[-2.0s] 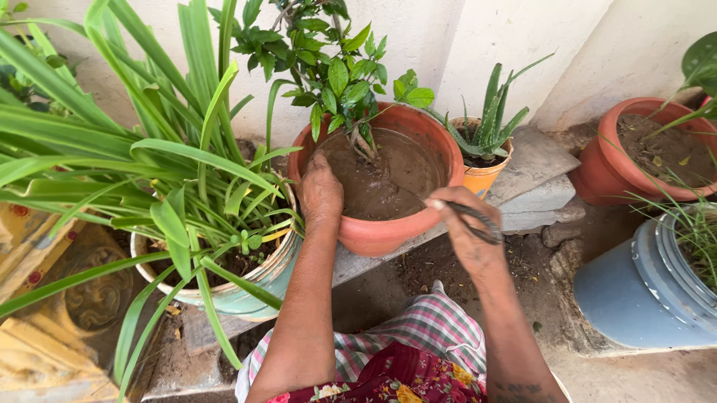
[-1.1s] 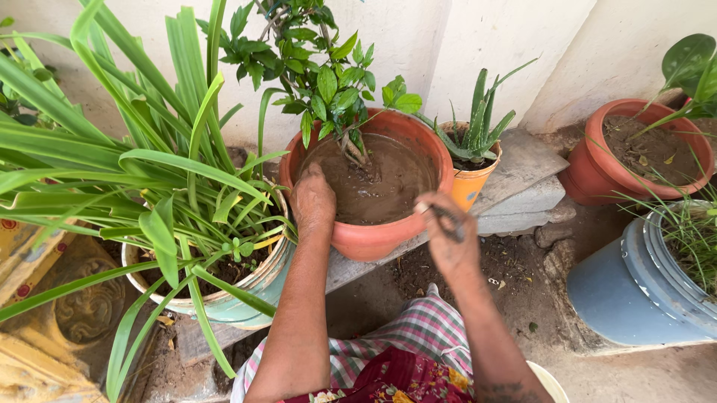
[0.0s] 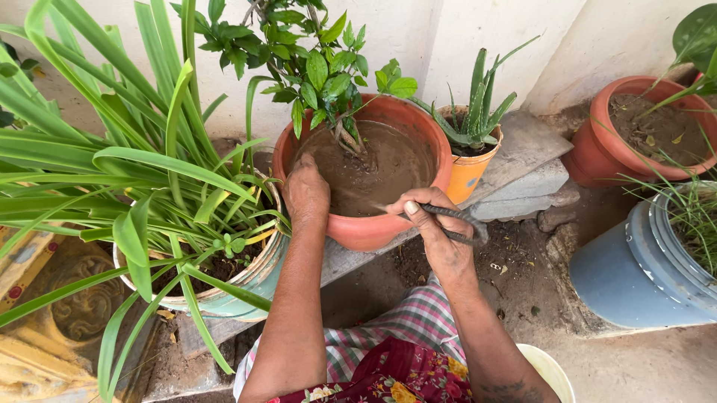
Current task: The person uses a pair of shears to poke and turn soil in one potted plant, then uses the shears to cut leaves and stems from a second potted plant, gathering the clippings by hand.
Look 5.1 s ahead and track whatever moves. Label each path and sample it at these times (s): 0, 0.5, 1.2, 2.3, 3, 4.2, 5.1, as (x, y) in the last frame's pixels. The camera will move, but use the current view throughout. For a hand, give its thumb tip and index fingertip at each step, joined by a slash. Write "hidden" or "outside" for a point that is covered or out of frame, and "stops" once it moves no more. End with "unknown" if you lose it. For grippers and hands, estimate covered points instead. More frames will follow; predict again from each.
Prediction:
metal digging tool with loop handle: (414, 210) (450, 187) (457, 181) (408, 199) (386, 202) (424, 216) (413, 208)
right hand: (412, 205)/(406, 201) (446, 185)/(446, 181) (453, 178)/(451, 178) (400, 202)/(394, 202) (376, 204)/(373, 199) (415, 218)/(410, 212) (404, 212)/(398, 207)

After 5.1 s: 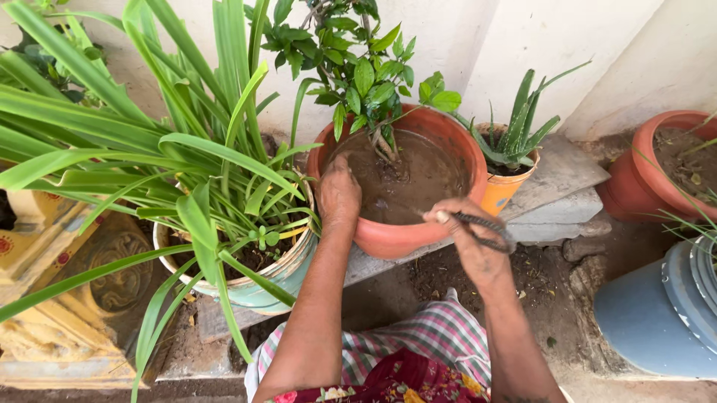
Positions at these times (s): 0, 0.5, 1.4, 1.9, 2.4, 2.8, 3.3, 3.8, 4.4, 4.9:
metal digging tool with loop handle: (448, 216) (426, 215) (380, 210) (344, 221) (359, 214) (321, 214) (206, 236) (229, 211) (248, 197) (239, 230)
bunch of long green strap leaves: (196, 151) (196, 151) (166, 154) (162, 154) (160, 153) (155, 152) (109, 168) stops
left hand: (346, 171)/(344, 154) (356, 203)/(348, 169) (264, 192)/(263, 174) (267, 192)/(262, 173) (267, 193)/(262, 175) (197, 209)/(210, 188) (116, 298)/(133, 280) (161, 263)/(138, 245) (180, 230)/(171, 236) (171, 230)/(165, 228)
right hand: (438, 219)/(432, 214) (420, 212)/(415, 216) (371, 209)/(367, 215) (332, 226)/(328, 233) (346, 219)/(340, 226) (301, 221)/(300, 228) (184, 255)/(190, 253) (209, 222)/(204, 219) (249, 175)/(248, 185) (228, 235)/(224, 232)

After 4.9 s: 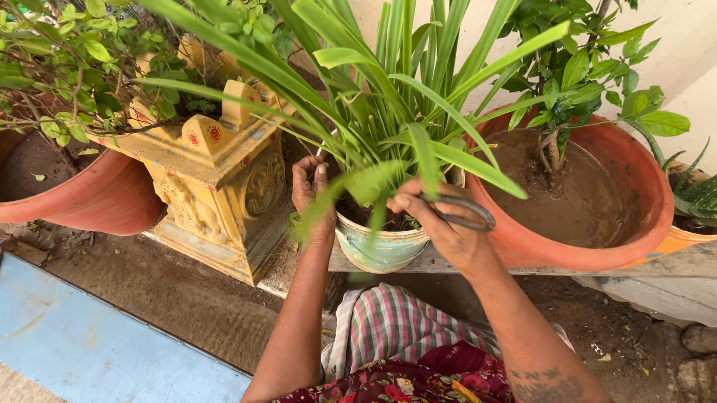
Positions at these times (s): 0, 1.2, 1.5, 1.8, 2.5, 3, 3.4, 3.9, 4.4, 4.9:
metal digging tool with loop handle: (419, 198) (452, 224) (472, 232) (488, 244) (460, 241) (433, 251) (445, 258) (430, 246) (457, 259) (500, 258)
bunch of long green strap leaves: (375, 101) (375, 101) (375, 101) (388, 101) (403, 93) (403, 94) (405, 94) (408, 92) stops
left hand: (323, 168)/(320, 164) (325, 189)/(320, 157) (388, 222)/(321, 171) (438, 156)/(341, 103) (405, 114)/(360, 53) (404, 114)/(364, 57) (402, 114)/(367, 59) stops
right hand: (408, 198)/(402, 193) (434, 226)/(426, 225) (444, 233)/(437, 234) (468, 245)/(458, 247) (454, 246)/(444, 241) (423, 259)/(419, 254) (422, 267)/(419, 259) (413, 252)/(409, 251) (451, 265)/(443, 260) (492, 264)/(480, 266)

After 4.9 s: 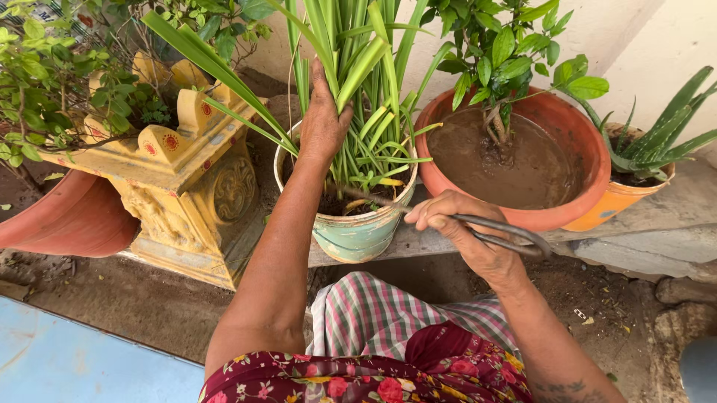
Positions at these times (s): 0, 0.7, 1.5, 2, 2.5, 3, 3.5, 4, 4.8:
metal digging tool with loop handle: (439, 216) (436, 214) (491, 182) (479, 212) (544, 210) (593, 211) (494, 142) (449, 137) (399, 97)
bunch of long green strap leaves: (347, 81) (329, 76) (334, 93) (334, 93) (318, 88) (268, 92) (264, 179) (265, 186) (256, 187)
left hand: (347, 107)/(310, 57) (356, 118)/(299, 73) (347, 196)/(343, 188) (218, 208)/(215, 206) (410, 189)/(425, 171) (357, 116)/(314, 122) (299, 177)/(295, 152) (297, 187)/(292, 157) (298, 193)/(290, 159)
right hand: (432, 223)/(424, 227) (430, 216)/(423, 216) (478, 178)/(470, 182) (468, 214)/(458, 214) (541, 210)/(529, 211) (597, 207)/(586, 207) (486, 134)/(472, 138) (436, 138)/(430, 141) (401, 89)/(395, 95)

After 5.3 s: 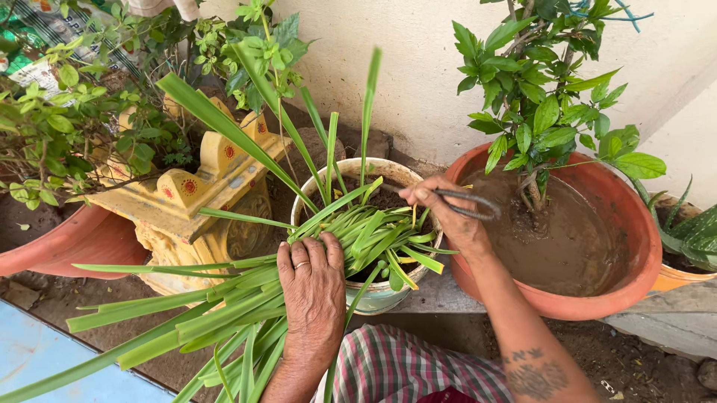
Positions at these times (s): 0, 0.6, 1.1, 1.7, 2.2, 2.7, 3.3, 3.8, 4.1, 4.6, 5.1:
metal digging tool with loop handle: (426, 193) (433, 187) (432, 178) (495, 238) (482, 303) (496, 300) (506, 288) (523, 311) (527, 324) (516, 320) (508, 317)
bunch of long green strap leaves: (286, 274) (286, 272) (291, 275) (279, 257) (327, 185) (344, 165) stops
left hand: (326, 266)/(320, 231) (328, 266)/(321, 230) (329, 264)/(323, 230) (329, 259)/(332, 211) (379, 281)/(363, 270) (392, 246)/(369, 237) (348, 222)/(342, 235) (341, 217)/(330, 218) (376, 242)/(372, 246) (420, 255)/(425, 246) (415, 228)/(414, 223)
right hand: (422, 192)/(414, 199) (427, 185)/(419, 190) (421, 183)/(415, 186) (481, 241)/(479, 243) (466, 317)/(455, 299) (523, 291)/(483, 285) (516, 314)/(503, 271) (514, 326)/(512, 292) (532, 346)/(515, 317) (536, 365)/(518, 310) (526, 353)/(510, 309)

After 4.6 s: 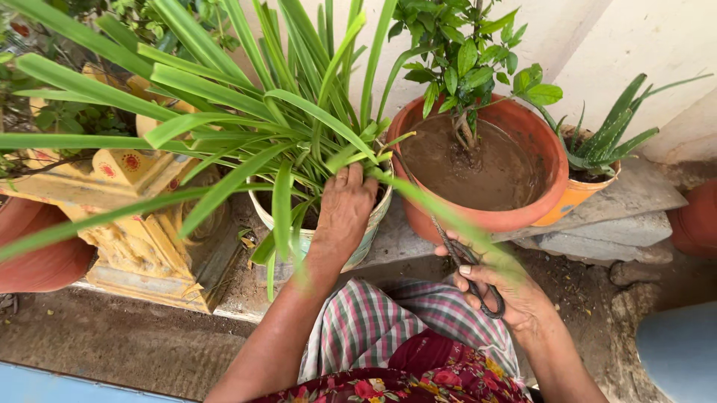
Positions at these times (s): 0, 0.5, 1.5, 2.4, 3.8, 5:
metal digging tool with loop handle: (448, 241) (442, 240) (441, 242) (441, 240) (439, 243) (432, 241)
left hand: (361, 197)/(364, 188) (350, 167)/(348, 161) (341, 158)/(341, 147) (348, 199)/(346, 195) (355, 201)/(354, 190) (128, 207)/(131, 206)
right hand: (466, 273)/(450, 233) (458, 267)/(444, 234) (457, 267)/(442, 235) (453, 261)/(440, 229) (447, 259)/(433, 228) (444, 261)/(429, 230)

